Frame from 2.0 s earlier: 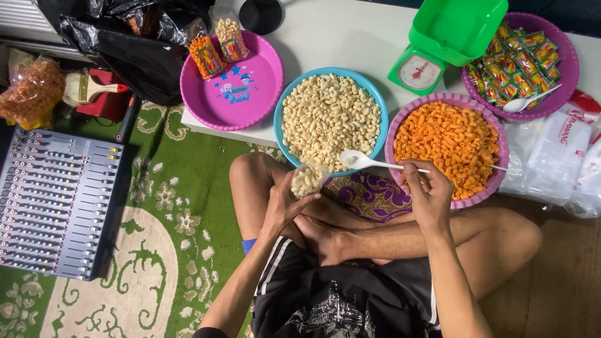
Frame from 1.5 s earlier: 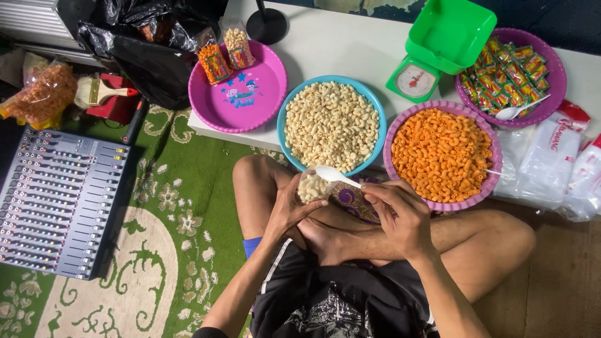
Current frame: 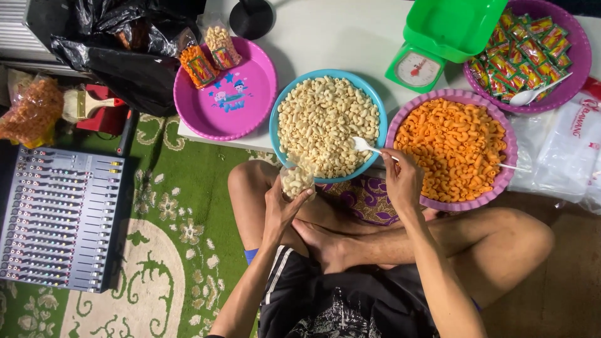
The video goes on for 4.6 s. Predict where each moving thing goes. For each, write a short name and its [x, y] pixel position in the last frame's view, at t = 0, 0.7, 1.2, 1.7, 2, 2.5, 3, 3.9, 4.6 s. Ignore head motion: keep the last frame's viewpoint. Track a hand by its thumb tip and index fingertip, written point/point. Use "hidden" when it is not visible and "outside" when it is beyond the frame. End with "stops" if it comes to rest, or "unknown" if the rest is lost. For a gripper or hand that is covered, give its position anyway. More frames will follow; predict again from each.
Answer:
white plastic spoon: [373, 149] [378, 147] [371, 146] [373, 154] [360, 167] [340, 196] [378, 152] [352, 157] [352, 157]
small clear bag of pale macaroni snacks: [297, 180] [299, 182] [297, 182] [301, 184] [311, 183] [311, 192] [297, 192] [345, 209] [373, 239]
left hand: [317, 192]/[297, 174] [315, 195]/[297, 170] [315, 197]/[296, 172] [317, 200]/[302, 173] [323, 205]/[312, 175] [322, 213]/[312, 184] [305, 201]/[301, 184] [346, 224]/[343, 197] [382, 246]/[375, 233]
right hand: [385, 153]/[381, 150] [396, 155]/[390, 152] [389, 153]/[382, 151] [402, 161]/[397, 156] [394, 175]/[387, 169] [360, 209]/[350, 202] [402, 161]/[396, 156] [385, 200]/[380, 188] [393, 234]/[384, 216]

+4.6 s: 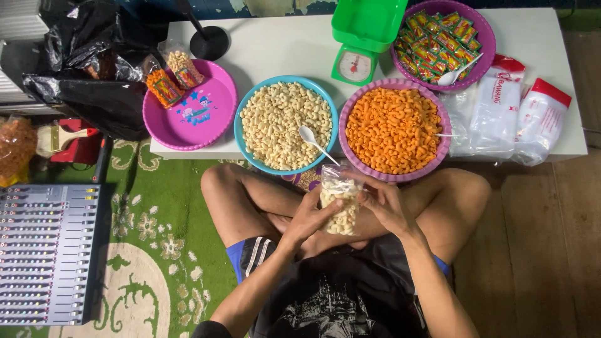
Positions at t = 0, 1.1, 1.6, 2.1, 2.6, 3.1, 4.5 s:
white plastic spoon: [317, 145] [317, 145] [317, 145] [324, 141] [331, 130] [333, 128] [319, 152]
small clear bag of pale macaroni snacks: [340, 202] [319, 214] [314, 198] [274, 180] [272, 175] [272, 172] [297, 180]
left hand: [348, 205]/[343, 198] [333, 244]/[325, 199] [328, 228]/[315, 192] [293, 190]/[265, 166] [292, 184]/[264, 163] [292, 183]/[265, 163] [315, 201]/[297, 167]
right hand: [354, 191]/[347, 181] [343, 212]/[341, 210] [344, 188]/[345, 178] [332, 158]/[340, 159] [341, 136]/[346, 134] [352, 130]/[348, 130] [354, 149]/[346, 147]

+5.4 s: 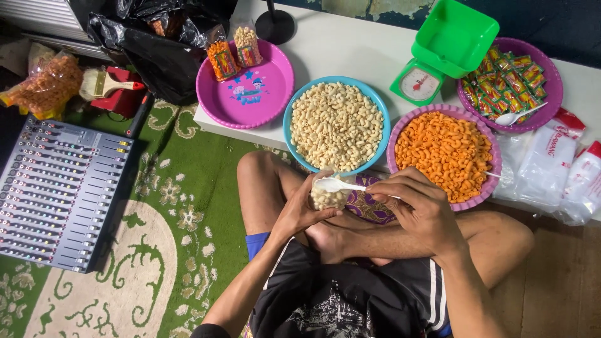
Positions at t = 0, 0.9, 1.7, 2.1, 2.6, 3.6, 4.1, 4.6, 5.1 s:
white plastic spoon: [349, 187] [379, 155] [363, 165] stops
small clear bag of pale macaroni snacks: [328, 193] [319, 181] [377, 187] [411, 183] [446, 167] outside outside [460, 6] [456, 4]
left hand: [344, 218]/[334, 173] [333, 203]/[318, 161] [389, 207]/[382, 171] [425, 203]/[415, 167] [444, 183]/[433, 156] outside outside [437, 1]/outside outside
right hand: [376, 194]/[368, 190] [396, 169]/[393, 164] [431, 210]/[431, 201] [452, 215]/[451, 204] [449, 198]/[457, 176] [495, 14]/outside [487, 5]/outside [476, 8]/[476, 4] [466, 6]/outside

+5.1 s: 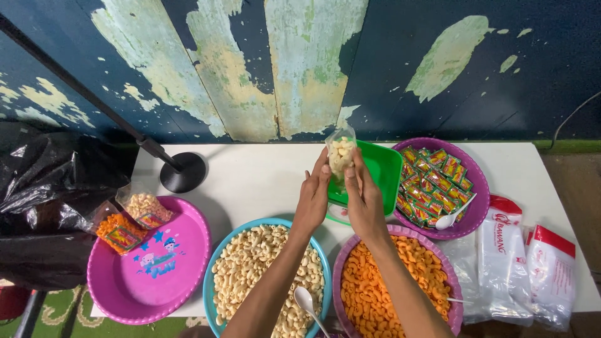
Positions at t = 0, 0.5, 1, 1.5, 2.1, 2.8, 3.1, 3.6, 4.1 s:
small clear bag of pale macaroni snacks: [341, 155] [339, 156] [313, 176] stops
green kitchen scale with tray: [362, 182] [362, 182] [362, 182] [349, 183] [335, 186] stops
left hand: [325, 164]/[328, 144] [319, 164]/[322, 145] [291, 185]/[309, 171] [311, 200]/[323, 203] [295, 212]/[313, 224] [287, 207]/[297, 191] [287, 198]/[299, 178] [300, 194]/[303, 177] [294, 193]/[298, 176]
right hand: [349, 169]/[355, 145] [352, 170]/[357, 145] [414, 208]/[404, 193] [365, 221]/[359, 207] [357, 225]/[353, 211] [372, 208]/[359, 199] [397, 201]/[369, 183] [377, 191]/[367, 183] [385, 194]/[368, 184]

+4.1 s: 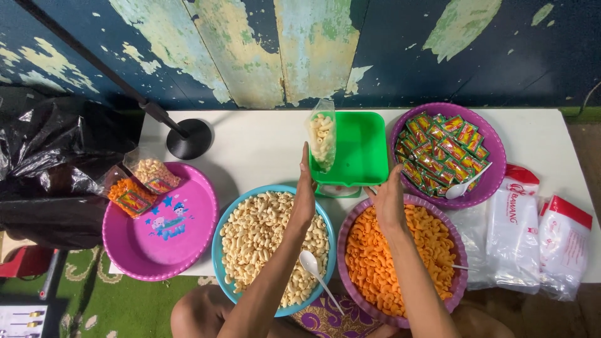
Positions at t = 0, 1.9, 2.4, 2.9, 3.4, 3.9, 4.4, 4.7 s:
green and red seasoning sachet: hidden hidden hidden hidden hidden hidden [435, 173] [455, 180]
left hand: [303, 160]/[309, 143] outside/[364, 326] unknown

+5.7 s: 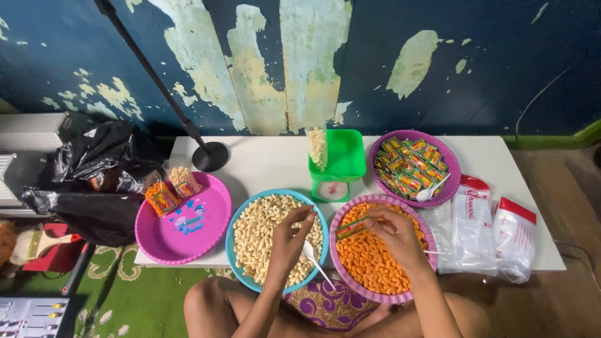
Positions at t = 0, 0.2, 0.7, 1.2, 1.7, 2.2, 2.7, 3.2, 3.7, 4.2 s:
small clear bag of pale macaroni snacks: [317, 147] [317, 147] [315, 133] [318, 131] [320, 188] [314, 302] [334, 316] [329, 299] stops
green and red seasoning sachet: [352, 228] [351, 195] [336, 145] [333, 149] [345, 225] [365, 326] [369, 293] [342, 297] hidden hidden
left hand: [314, 216]/[314, 208] [302, 188]/[294, 174] [319, 148]/[301, 122] [318, 148]/[303, 121] [324, 217]/[306, 180] [316, 332]/[311, 296] outside/[329, 317] [321, 319]/[330, 293] [318, 315]/[326, 284] [320, 288]/[331, 279]
right hand: [365, 219]/[361, 217] [363, 179]/[357, 186] [347, 133]/[345, 139] [347, 136]/[342, 140] [360, 207]/[350, 205] [378, 309]/[368, 310] [379, 288]/[379, 284] [346, 292]/[344, 290] [337, 300]/[335, 300] [339, 294]/[337, 294]

